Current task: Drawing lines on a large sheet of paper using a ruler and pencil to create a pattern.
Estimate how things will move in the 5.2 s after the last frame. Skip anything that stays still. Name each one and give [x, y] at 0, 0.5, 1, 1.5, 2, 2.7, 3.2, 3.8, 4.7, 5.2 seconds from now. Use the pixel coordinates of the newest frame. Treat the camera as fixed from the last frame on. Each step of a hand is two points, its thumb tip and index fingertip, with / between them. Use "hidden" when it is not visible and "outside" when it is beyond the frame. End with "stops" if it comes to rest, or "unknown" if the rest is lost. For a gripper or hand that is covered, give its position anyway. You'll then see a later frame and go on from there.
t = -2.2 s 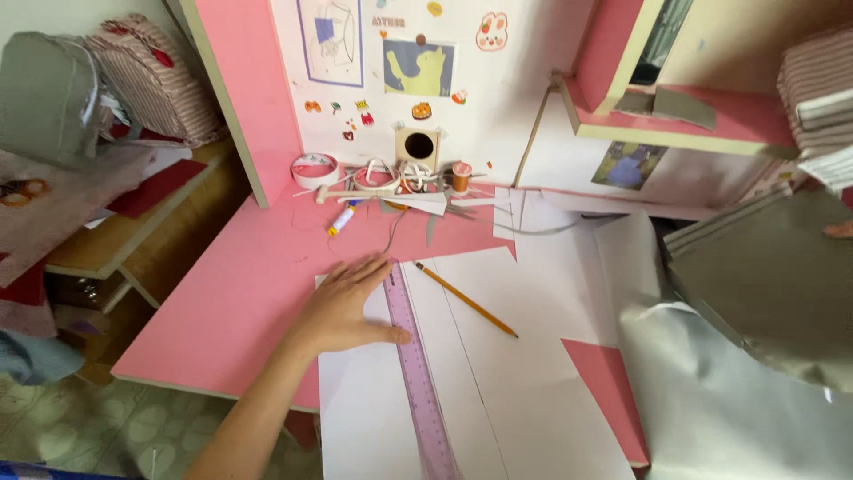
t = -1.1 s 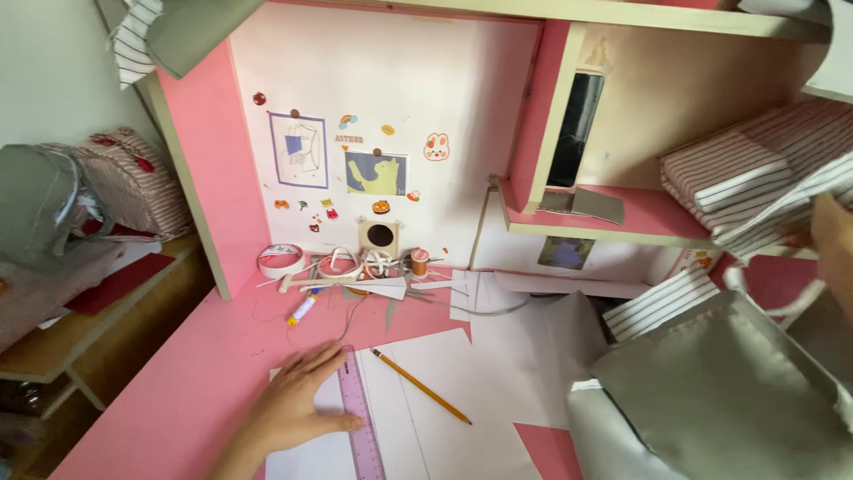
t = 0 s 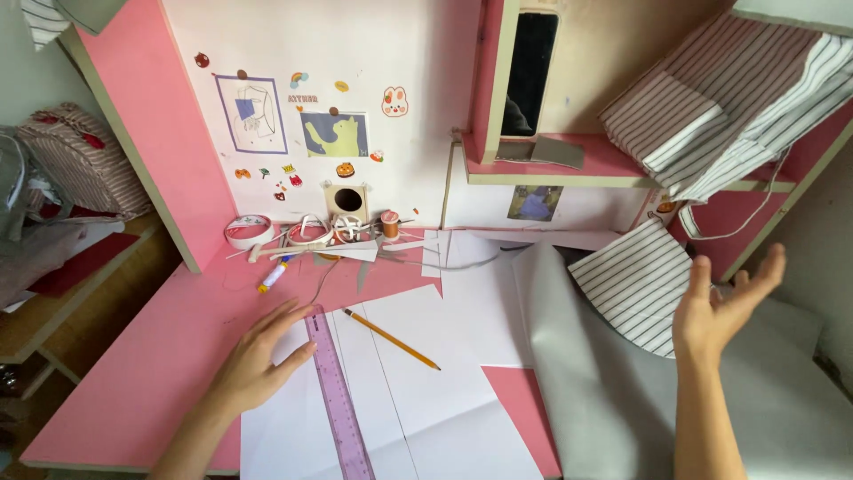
transparent pink ruler: [337, 404] [337, 400] [338, 397] [335, 399] [328, 413] [310, 412] [258, 373] [237, 392] [351, 301] [341, 195]
orange pencil: [392, 339] [392, 339] [392, 339] [392, 339] [392, 339] [413, 317] [520, 311] [507, 314] [514, 307] [517, 311]
large white paper sheet with ruled lines: [389, 420] [389, 420] [389, 420] [389, 420] [389, 420] [389, 420] [389, 420] [389, 420] [386, 416] [396, 316]
curved striped fabric piece: [637, 284] [642, 297] [716, 112] [639, 127] [616, 136] [608, 147] stops
left hand: [310, 345]/[311, 305] [316, 349]/[310, 310] [315, 349]/[311, 320] [312, 349]/[308, 320] [309, 362]/[314, 315] [320, 365]/[294, 320] [280, 348]/[252, 319] [204, 423]/[209, 407] [365, 336]/[356, 305] [377, 205]/[349, 188]
right hand: [703, 264]/[774, 251] [670, 323]/[722, 307] [751, 168]/[727, 190] [672, 138]/[698, 166] [652, 166]/[646, 208] [459, 332]/[450, 320] [502, 284]/[502, 284] [491, 293]/[490, 289] [495, 282]/[489, 282] [477, 299]/[477, 295]

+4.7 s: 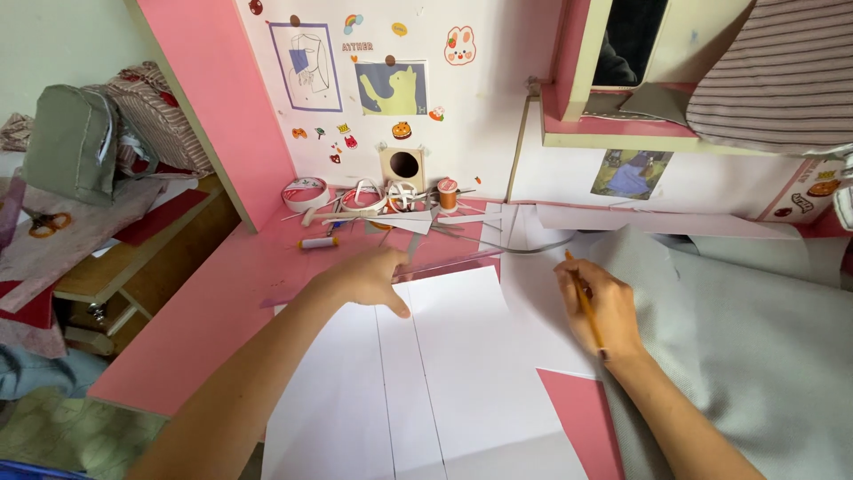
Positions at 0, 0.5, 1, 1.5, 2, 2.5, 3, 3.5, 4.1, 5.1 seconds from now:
transparent pink ruler: [393, 277] [382, 156] [424, 366] [419, 406] [422, 431] [422, 439] [423, 441] [421, 445] [423, 443] [420, 437]
orange pencil: [586, 304] [590, 308] [577, 298] [578, 298] [579, 298] [582, 297] [584, 296] [598, 297] [530, 322] [518, 321]
large white paper sheet with ruled lines: [416, 413] [436, 303] [458, 295] stops
left hand: [405, 318]/[400, 282] [422, 169]/[392, 148] [418, 337]/[387, 275] [425, 426]/[431, 318] [425, 479]/[426, 341] outside/[428, 351] outside/[426, 361] outside/[425, 364] outside/[426, 342] outside/[426, 337]
right hand: [564, 272]/[557, 270] [540, 288]/[541, 284] [561, 272]/[567, 255] [562, 277]/[567, 258] [555, 279]/[560, 262] [554, 279]/[559, 263] [557, 275]/[559, 262] [574, 256]/[567, 257] [444, 309]/[458, 322] [441, 321]/[467, 338]

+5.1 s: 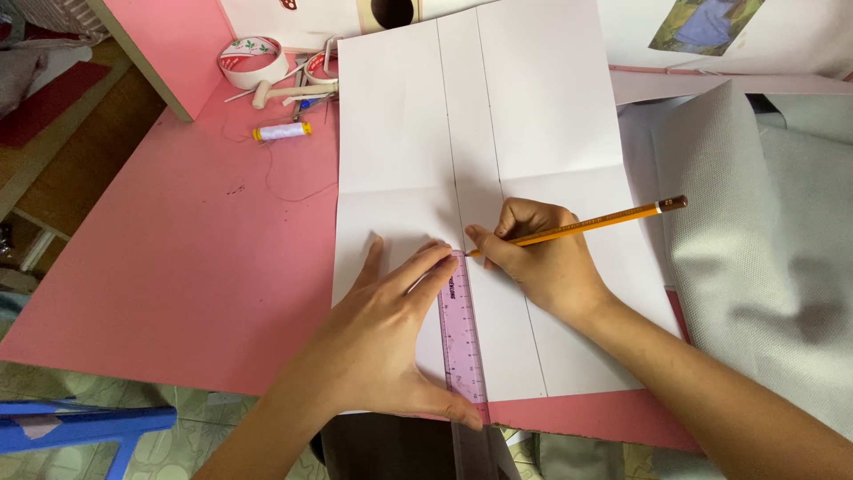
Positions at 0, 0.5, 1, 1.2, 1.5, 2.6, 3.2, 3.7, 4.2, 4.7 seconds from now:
transparent pink ruler: [465, 387] [466, 386] [466, 389] [465, 389] [465, 389] [531, 372] [530, 374] [531, 379] stops
orange pencil: [580, 227] [578, 229] [580, 227] [582, 226] [664, 195] [694, 229] stops
left hand: [480, 438]/[457, 256] [479, 436]/[455, 255] [478, 436]/[455, 256] [477, 436]/[453, 255] [474, 435]/[450, 254] [541, 416]/[523, 257] [538, 417]/[517, 262] [540, 424]/[520, 261] [534, 426]/[518, 262] [534, 430]/[520, 266]
right hand: [470, 231]/[510, 253] [473, 230]/[507, 252] [475, 228]/[507, 252] [478, 225]/[507, 251] [540, 172]/[571, 204] [566, 216]/[594, 243] [564, 216]/[592, 243] stops

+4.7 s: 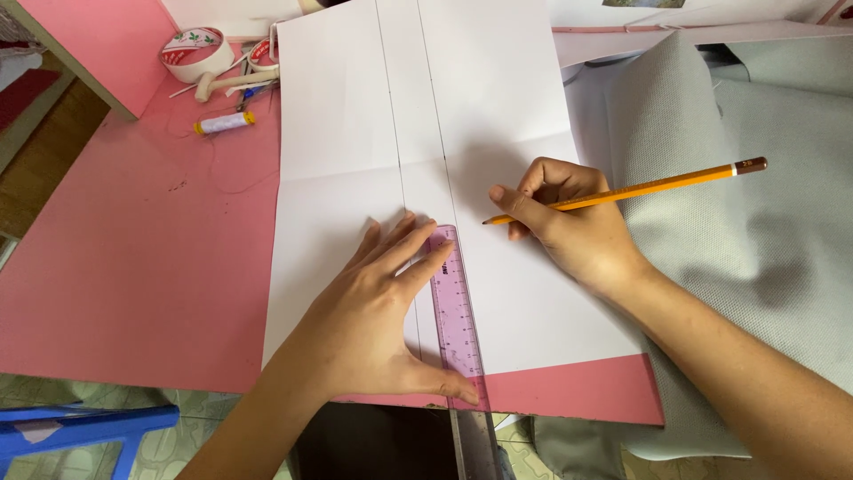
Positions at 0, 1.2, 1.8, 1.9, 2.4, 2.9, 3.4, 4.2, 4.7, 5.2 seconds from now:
transparent pink ruler: [462, 363] [451, 368] [451, 368] [449, 368] [449, 371] [423, 372] [143, 287] outside stops
orange pencil: [624, 193] [566, 191] [565, 194] [573, 192] [568, 191] [600, 178] [545, 217] [574, 209] [592, 205] [612, 202]
large white paper sheet with ruled lines: [426, 177] [426, 177] [426, 177] [426, 177] [426, 177] [426, 177] [426, 177] [426, 177] [419, 181] [416, 191]
left hand: [468, 411]/[449, 243] [472, 409]/[450, 244] [473, 407]/[450, 245] [473, 407]/[450, 246] [474, 405]/[449, 246] [444, 375]/[420, 236] [206, 213]/[228, 178] unknown
right hand: [493, 190]/[523, 215] [462, 202]/[492, 225] [464, 203]/[493, 226] [466, 200]/[494, 225] [465, 200]/[491, 226] [482, 171]/[512, 202] [458, 193]/[454, 187] [447, 62]/[450, 98] [547, 164]/[547, 130] [569, 150]/[581, 118]

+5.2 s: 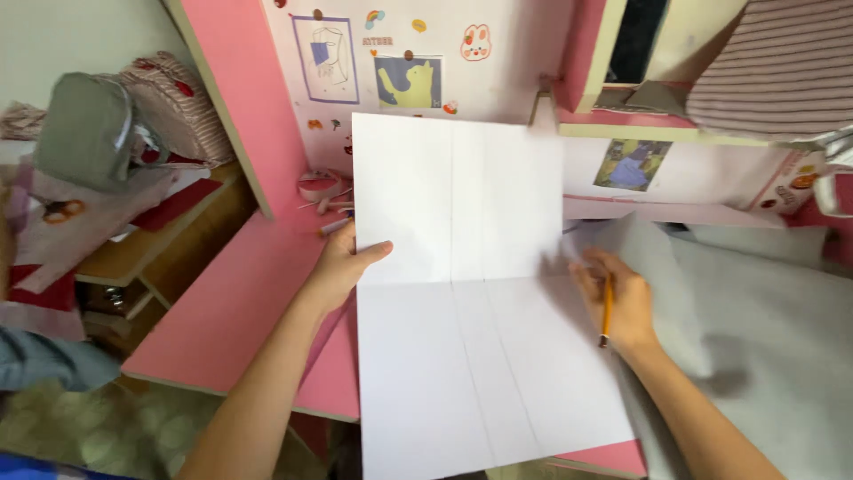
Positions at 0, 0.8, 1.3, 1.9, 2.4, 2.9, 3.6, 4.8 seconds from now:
transparent pink ruler: [324, 333] [324, 333] [324, 333] [324, 333] [324, 333] [324, 333] [324, 333] [342, 271]
orange pencil: [606, 307] [654, 295] [648, 301] [655, 292] [653, 297] [642, 303] [640, 304] [674, 321]
large white paper sheet with ruled lines: [471, 287] [464, 302] [459, 298] [453, 296] [455, 337] [454, 350] [464, 359] [505, 290]
left hand: [401, 244]/[392, 228] [366, 252]/[365, 221] [356, 247]/[358, 222] [350, 246]/[356, 227] [364, 252]/[375, 235] [373, 256]/[388, 241] [382, 266]/[388, 259] [318, 294]/[321, 272]
right hand: [576, 270]/[584, 252] [571, 273]/[573, 266] [571, 267]/[568, 265] [587, 260]/[570, 272] [577, 268]/[574, 264] [560, 275]/[553, 262] [560, 274]/[554, 263] [646, 263]/[665, 298]

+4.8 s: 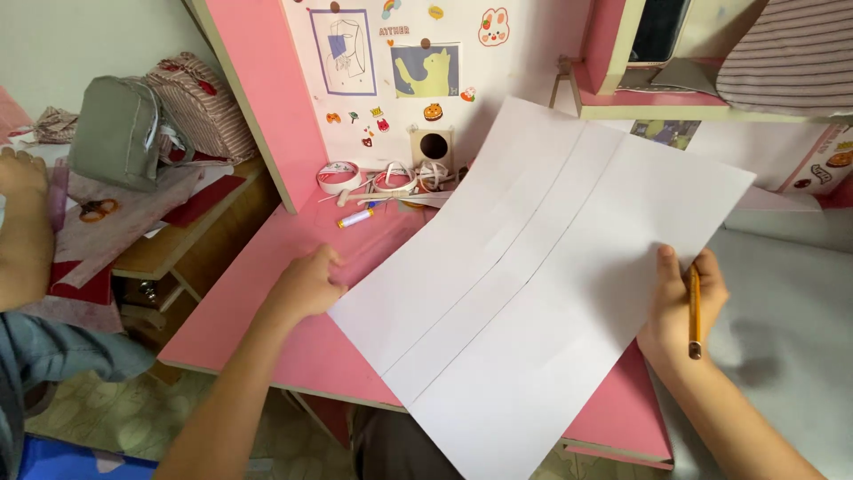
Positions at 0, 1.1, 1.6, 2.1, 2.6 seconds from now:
transparent pink ruler: [360, 260] [470, 341] [461, 328] [460, 312] [461, 315]
orange pencil: [694, 307] [823, 399] [548, 244] [532, 252] [532, 251]
large white paper sheet with ruled lines: [520, 280] [542, 290] [532, 285] stops
left hand: [335, 285]/[338, 264] [475, 334]/[468, 264] [468, 338]/[458, 260] stops
right hand: [666, 249]/[685, 284] outside/[848, 323] [496, 227]/[500, 247] [475, 247]/[490, 263] [475, 246]/[489, 263]

